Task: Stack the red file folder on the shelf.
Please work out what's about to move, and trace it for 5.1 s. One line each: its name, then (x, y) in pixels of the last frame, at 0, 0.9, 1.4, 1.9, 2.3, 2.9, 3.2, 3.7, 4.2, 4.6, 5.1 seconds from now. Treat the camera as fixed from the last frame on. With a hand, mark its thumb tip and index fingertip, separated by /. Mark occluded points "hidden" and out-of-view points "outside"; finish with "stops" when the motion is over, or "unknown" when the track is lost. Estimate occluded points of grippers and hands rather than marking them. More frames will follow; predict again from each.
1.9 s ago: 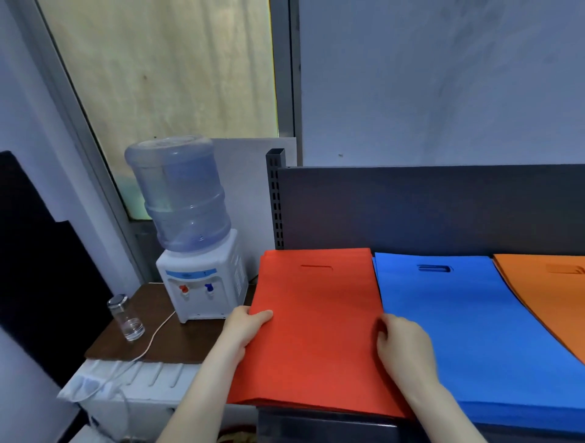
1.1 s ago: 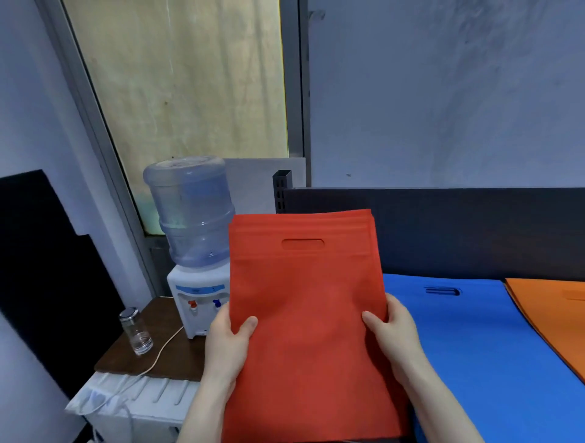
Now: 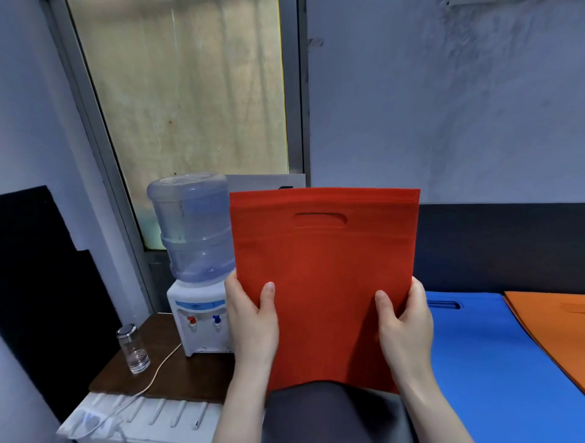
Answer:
stack of red bag-style folders: (326, 290) (324, 302) (324, 309) (325, 312) (324, 309) (324, 313) (325, 306) (312, 353) (320, 357) (320, 358) (324, 358)
left hand: (266, 282)/(246, 268) (271, 303)/(261, 293) (270, 262)/(261, 250) (277, 264)/(263, 253) (275, 261)/(262, 251) (276, 299)/(269, 285) (285, 318)/(279, 310) (280, 356)/(273, 357) (289, 358)/(277, 356) (290, 355)/(274, 354) (339, 337)/(314, 303)
right hand: (379, 291)/(389, 273) (381, 309)/(383, 297) (385, 239)/(433, 197) (269, 261)/(271, 208) (344, 243)/(342, 179) (381, 319)/(375, 303) (380, 308)/(374, 296) (357, 341)/(360, 340) (369, 348)/(378, 352) (375, 351)/(380, 352) (413, 357)/(428, 334)

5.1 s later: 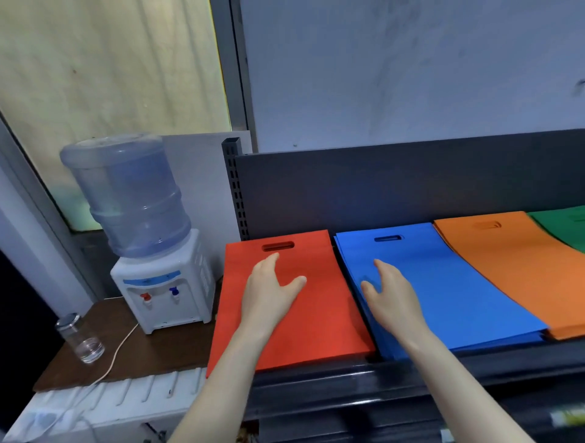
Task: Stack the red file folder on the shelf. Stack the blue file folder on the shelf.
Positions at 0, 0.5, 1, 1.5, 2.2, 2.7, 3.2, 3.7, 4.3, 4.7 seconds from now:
stack of blue bag-style folders: (428, 285) (428, 285) (429, 283) (419, 287) (441, 253) (453, 201) (441, 225) (426, 233) (422, 261) (417, 282)
left hand: (301, 274)/(275, 250) (385, 275)/(357, 252) (389, 291)/(365, 283) (384, 276)/(364, 280) (388, 248)/(386, 226) (397, 213)/(359, 184) (378, 220)/(361, 206) (371, 251)/(365, 243) (368, 256)/(358, 265) (370, 280)/(357, 289)
right hand: (366, 279)/(377, 259) (436, 269)/(442, 244) (473, 286)/(469, 284) (469, 301)/(460, 284) (473, 250)/(462, 242) (498, 217)/(511, 194) (486, 225)/(498, 210) (476, 251)/(479, 235) (475, 259)/(466, 257) (472, 279)/(472, 286)

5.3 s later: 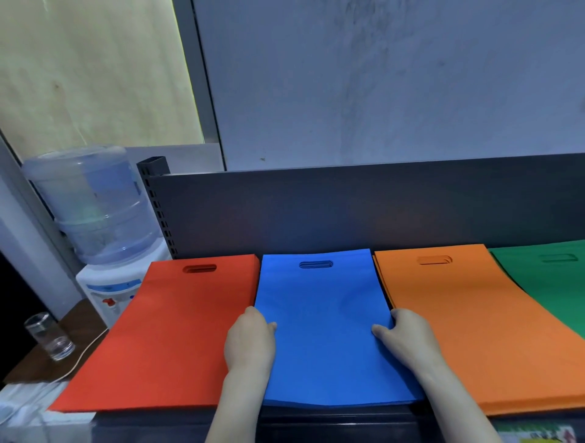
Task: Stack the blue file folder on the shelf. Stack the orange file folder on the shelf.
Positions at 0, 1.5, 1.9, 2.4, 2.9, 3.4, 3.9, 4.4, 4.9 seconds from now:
stack of blue bag-style folders: (325, 324) (313, 323) stops
stack of orange bag-style folders: (475, 322) (481, 324) (482, 323) (481, 322) (488, 297) (514, 232) (506, 242) (483, 250) (490, 257)
left hand: (270, 315)/(258, 323) (437, 319)/(410, 308) (430, 311)/(418, 317) (424, 298)/(416, 299) (431, 280)/(431, 271) (443, 239)/(436, 225) (442, 262)/(429, 247) (422, 278)/(427, 280) (421, 284)/(430, 280)
right hand: (374, 325)/(388, 335) (548, 322)/(535, 304) (548, 318)/(529, 306) (548, 318)/(529, 304) (542, 286)/(526, 279) outside/(576, 231) (567, 266)/(566, 253) (549, 289)/(551, 272) (556, 297)/(559, 277)

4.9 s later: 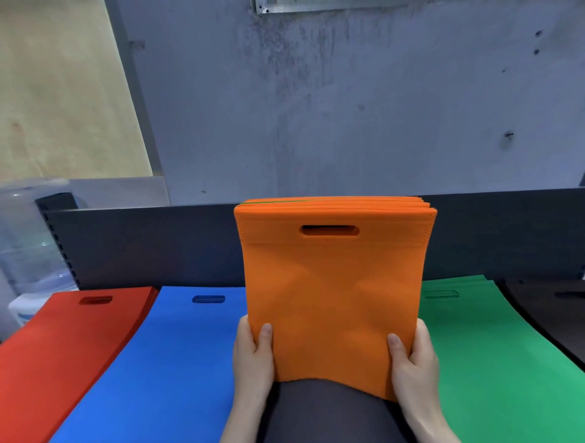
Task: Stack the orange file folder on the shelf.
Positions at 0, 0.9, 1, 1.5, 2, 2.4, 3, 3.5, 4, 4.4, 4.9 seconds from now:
stack of orange bag-style folders: (333, 295) (334, 360) (334, 360) (333, 362) (312, 369) (310, 367) stops
single green bag-style folder: hidden hidden hidden hidden hidden (404, 439) (397, 433) (371, 360) (364, 356) (366, 356) (381, 356)
left hand: (264, 321)/(270, 318) (276, 353)/(257, 347) (276, 352)/(258, 344) (341, 338)/(339, 320) (368, 327)/(363, 350) (349, 342)/(352, 346) (364, 342)/(358, 348) (356, 343)/(353, 348) (352, 345)/(354, 346) (353, 344)/(355, 347) (364, 342)/(356, 325)
right hand: (391, 336)/(391, 316) (390, 363)/(388, 360) (389, 364)/(388, 360) (385, 363)/(388, 362) (371, 351)/(352, 352) (390, 357)/(373, 343) (384, 365)/(369, 342) (378, 359)/(369, 338) (379, 358)/(376, 346) (365, 348)/(358, 350) (382, 362)/(373, 368)

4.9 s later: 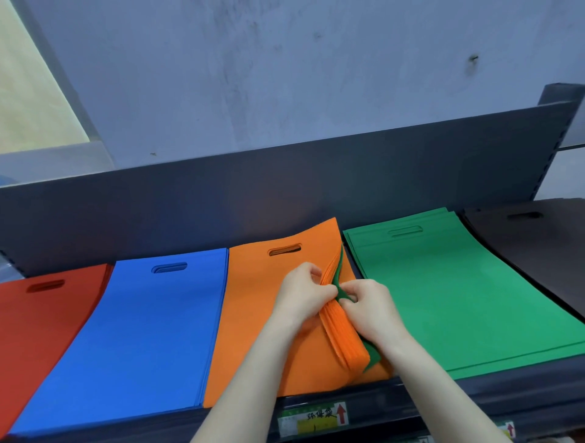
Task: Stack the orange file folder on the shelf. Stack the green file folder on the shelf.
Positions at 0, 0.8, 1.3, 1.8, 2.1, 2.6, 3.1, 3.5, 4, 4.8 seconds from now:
stack of green bag-style folders: (443, 288) (443, 288) (443, 288) (464, 291) (461, 290) (461, 288) (472, 252) (479, 217) (471, 218) (445, 286)
single green bag-style folder: (346, 297) (434, 274) (450, 283) (464, 285) hidden hidden hidden hidden hidden hidden
left hand: (329, 286)/(322, 271) (350, 289)/(339, 285) (386, 285)/(376, 284) (391, 301)/(383, 302) (402, 296)/(396, 299) (400, 281)/(392, 267) (411, 262)/(405, 235) (406, 246)/(389, 225) (406, 252)/(397, 240) (401, 293)/(370, 286)
right hand: (347, 302)/(338, 309) (506, 260)/(490, 247) (521, 282)/(504, 267) (524, 283)/(509, 267) (521, 285)/(515, 277) (514, 280)/(505, 266) (523, 246)/(514, 227) (528, 238)/(542, 212) (536, 237)/(533, 217) (497, 277)/(493, 278)

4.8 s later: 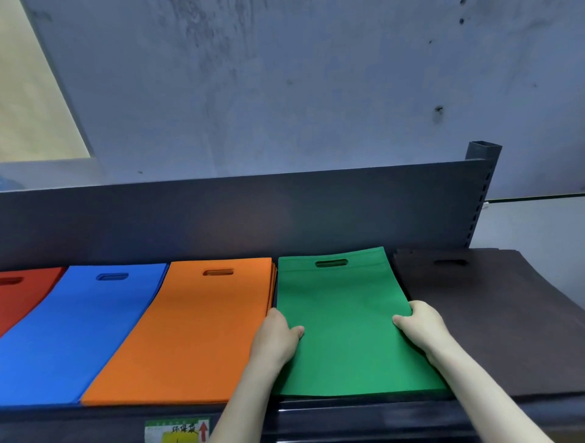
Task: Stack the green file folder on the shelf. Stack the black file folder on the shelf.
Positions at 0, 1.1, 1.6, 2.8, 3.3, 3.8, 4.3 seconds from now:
stack of black bag-style folders: (495, 318) (495, 318) (510, 323) (518, 242) (505, 275) (502, 297) (488, 316)
left hand: (300, 323)/(279, 314) (384, 305)/(375, 292) (450, 308)/(437, 303) (448, 252)/(427, 233) (433, 270)/(431, 265) (443, 281)/(435, 281) (431, 308)/(411, 309)
right hand: (397, 319)/(395, 319) (471, 315)/(477, 289) (567, 304)/(568, 294) (571, 257)/(577, 241) (559, 279)/(561, 265) (548, 279)/(537, 278) (526, 304)/(520, 309)

